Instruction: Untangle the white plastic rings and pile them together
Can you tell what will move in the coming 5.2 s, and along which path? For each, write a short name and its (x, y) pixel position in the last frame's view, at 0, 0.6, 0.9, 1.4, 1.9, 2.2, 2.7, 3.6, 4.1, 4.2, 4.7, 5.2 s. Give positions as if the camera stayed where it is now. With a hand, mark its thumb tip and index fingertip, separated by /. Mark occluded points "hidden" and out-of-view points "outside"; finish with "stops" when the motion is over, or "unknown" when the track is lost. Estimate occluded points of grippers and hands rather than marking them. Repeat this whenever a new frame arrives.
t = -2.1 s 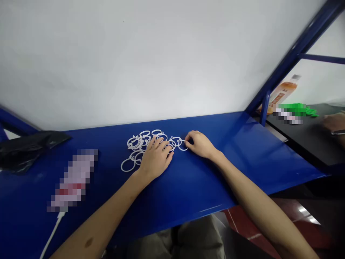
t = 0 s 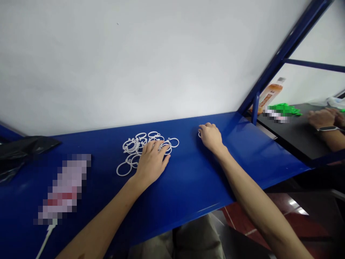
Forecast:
white plastic ring: (174, 142) (178, 140) (170, 155) (175, 151) (200, 132) (200, 131) (197, 130) stops
white plastic ring: hidden hidden hidden hidden (169, 146) (172, 146) (174, 151) (174, 160) (197, 127) (202, 126) (204, 127) (203, 129)
left hand: (168, 154)/(170, 147) (168, 148)/(167, 138) (164, 146)/(165, 147) (168, 148)/(168, 146) (167, 151)/(170, 152) (165, 150)/(172, 150) (169, 150)/(170, 144) (166, 150)/(165, 158) (170, 155)/(170, 151) (170, 155)/(171, 155) (170, 153)/(173, 154) (168, 148)/(167, 138)
right hand: (200, 130)/(198, 129) (181, 136)/(181, 137) (170, 150)/(173, 152) (175, 145)/(174, 147) (202, 128)/(203, 130) (195, 125)/(195, 123) (174, 145)/(173, 147) (171, 156)/(170, 159) (199, 124)/(196, 123) (205, 124)/(204, 122) (203, 121)/(201, 122) (175, 145)/(173, 146)

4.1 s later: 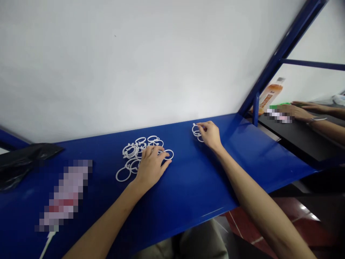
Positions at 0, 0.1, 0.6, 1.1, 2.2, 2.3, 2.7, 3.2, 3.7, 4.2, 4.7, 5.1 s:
white plastic ring: (168, 155) (169, 155) (173, 153) (173, 154) (203, 129) (202, 130) (201, 127) (197, 127) stops
white plastic ring: hidden hidden hidden hidden hidden hidden hidden (163, 156) (169, 149) (167, 155) (165, 151) (167, 150)
left hand: (170, 159)/(169, 155) (169, 159)/(170, 159) (169, 157)/(172, 158) (166, 152)/(166, 142) (163, 151)/(162, 147) (163, 152)/(163, 150) (164, 154)/(166, 153) (166, 156)/(169, 145) (165, 154)/(166, 148) (170, 158)/(169, 148) (167, 153)/(166, 145) (167, 154)/(168, 147)
right hand: (198, 127)/(196, 126) (205, 126)/(203, 125) (202, 124)/(201, 125) (174, 149)/(172, 150) (203, 126)/(202, 125) (202, 128)/(201, 127) (202, 126)/(200, 127) (168, 158)/(165, 153) (177, 149)/(173, 150) (173, 148)/(166, 150) (170, 151)/(167, 149) (169, 151)/(170, 154)

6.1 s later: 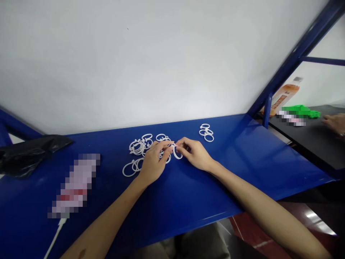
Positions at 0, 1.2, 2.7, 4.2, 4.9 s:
white plastic ring: (177, 153) (181, 148) (200, 137) stops
white plastic ring: hidden hidden (172, 148) (176, 158) (192, 136)
left hand: (171, 147)/(173, 143) (175, 153)/(175, 143) (173, 151)/(176, 139) (165, 148)/(166, 153) (172, 155)/(174, 153)
right hand: (177, 147)/(176, 148) (182, 143)/(178, 143) (180, 146)/(176, 142) (176, 155)/(168, 154) (194, 133)/(190, 131)

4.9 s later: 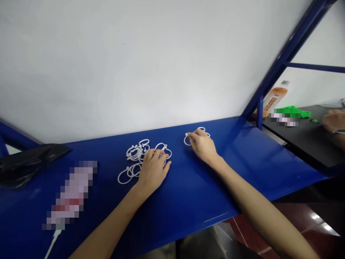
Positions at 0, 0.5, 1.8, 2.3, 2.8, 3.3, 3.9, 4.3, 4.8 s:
white plastic ring: (167, 154) (174, 152) (172, 167) (193, 133) (191, 135) stops
white plastic ring: (161, 147) (161, 147) (161, 147) (161, 150) (169, 155) (170, 158) (169, 166) (193, 132) (199, 133)
left hand: (169, 160)/(170, 157) (171, 158)/(174, 159) (168, 156)/(169, 159) (174, 160)/(169, 155) (171, 158)/(174, 159) (172, 155)/(174, 151) (165, 154)/(166, 155) (168, 163)/(168, 161) (164, 152)/(166, 149)
right hand: (189, 137)/(186, 135) (194, 133)/(191, 131) (170, 163)/(171, 164) (195, 130)/(194, 132) (189, 133)/(188, 132) (174, 153)/(172, 157) (170, 161)/(168, 162) (197, 127)/(196, 129) (194, 129)/(193, 128)

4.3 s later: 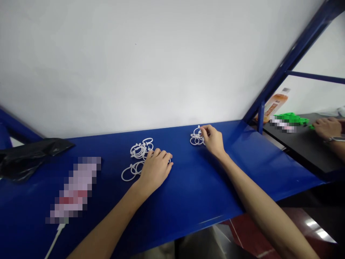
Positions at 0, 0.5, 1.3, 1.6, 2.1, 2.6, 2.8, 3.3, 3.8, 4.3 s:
white plastic ring: hidden (164, 155) (146, 214) stops
white plastic ring: hidden hidden (179, 150) (178, 154) (180, 151) (181, 152) (179, 155) (175, 152) (175, 159) (187, 142)
white plastic ring: hidden (169, 161) (169, 161) (175, 161) (172, 156) (168, 152) (168, 154) (169, 158) (169, 158) (172, 157)
left hand: (172, 162)/(172, 160) (169, 151)/(171, 148) (173, 156)/(173, 149) (172, 156)/(175, 152) (172, 158)/(174, 148) (172, 157)/(172, 152) (173, 157)/(173, 154) (170, 149)/(169, 152) (168, 151)/(169, 156) (173, 153)/(171, 154)
right hand: (201, 128)/(199, 131) (198, 130)/(197, 130) (182, 145)/(178, 144) (179, 149)/(177, 149) (181, 146)/(180, 146) (180, 147)/(179, 147) (179, 149)/(176, 150) (180, 149)/(174, 146) (178, 153)/(174, 156) (190, 139)/(184, 137)

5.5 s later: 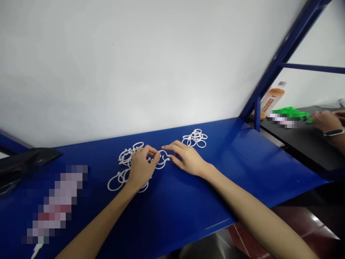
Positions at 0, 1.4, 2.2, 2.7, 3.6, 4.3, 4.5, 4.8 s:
white plastic ring: (162, 158) (166, 168) (183, 141) (196, 135) hidden hidden hidden hidden
white plastic ring: hidden hidden hidden (168, 167) (171, 156) (170, 162) (170, 164) (171, 168)
left hand: (159, 152)/(157, 155) (161, 158)/(162, 162) (170, 163)/(166, 155) (174, 171)/(174, 160) (171, 163)/(170, 159) (164, 157)/(163, 161) (164, 159)/(164, 162) (163, 161)/(165, 166)
right hand: (171, 157)/(162, 150) (166, 163)/(166, 165) (186, 138)/(179, 134) (198, 131)/(197, 128) (171, 150)/(170, 153) (168, 156)/(167, 158) (168, 158)/(169, 161) (168, 160)/(167, 166)

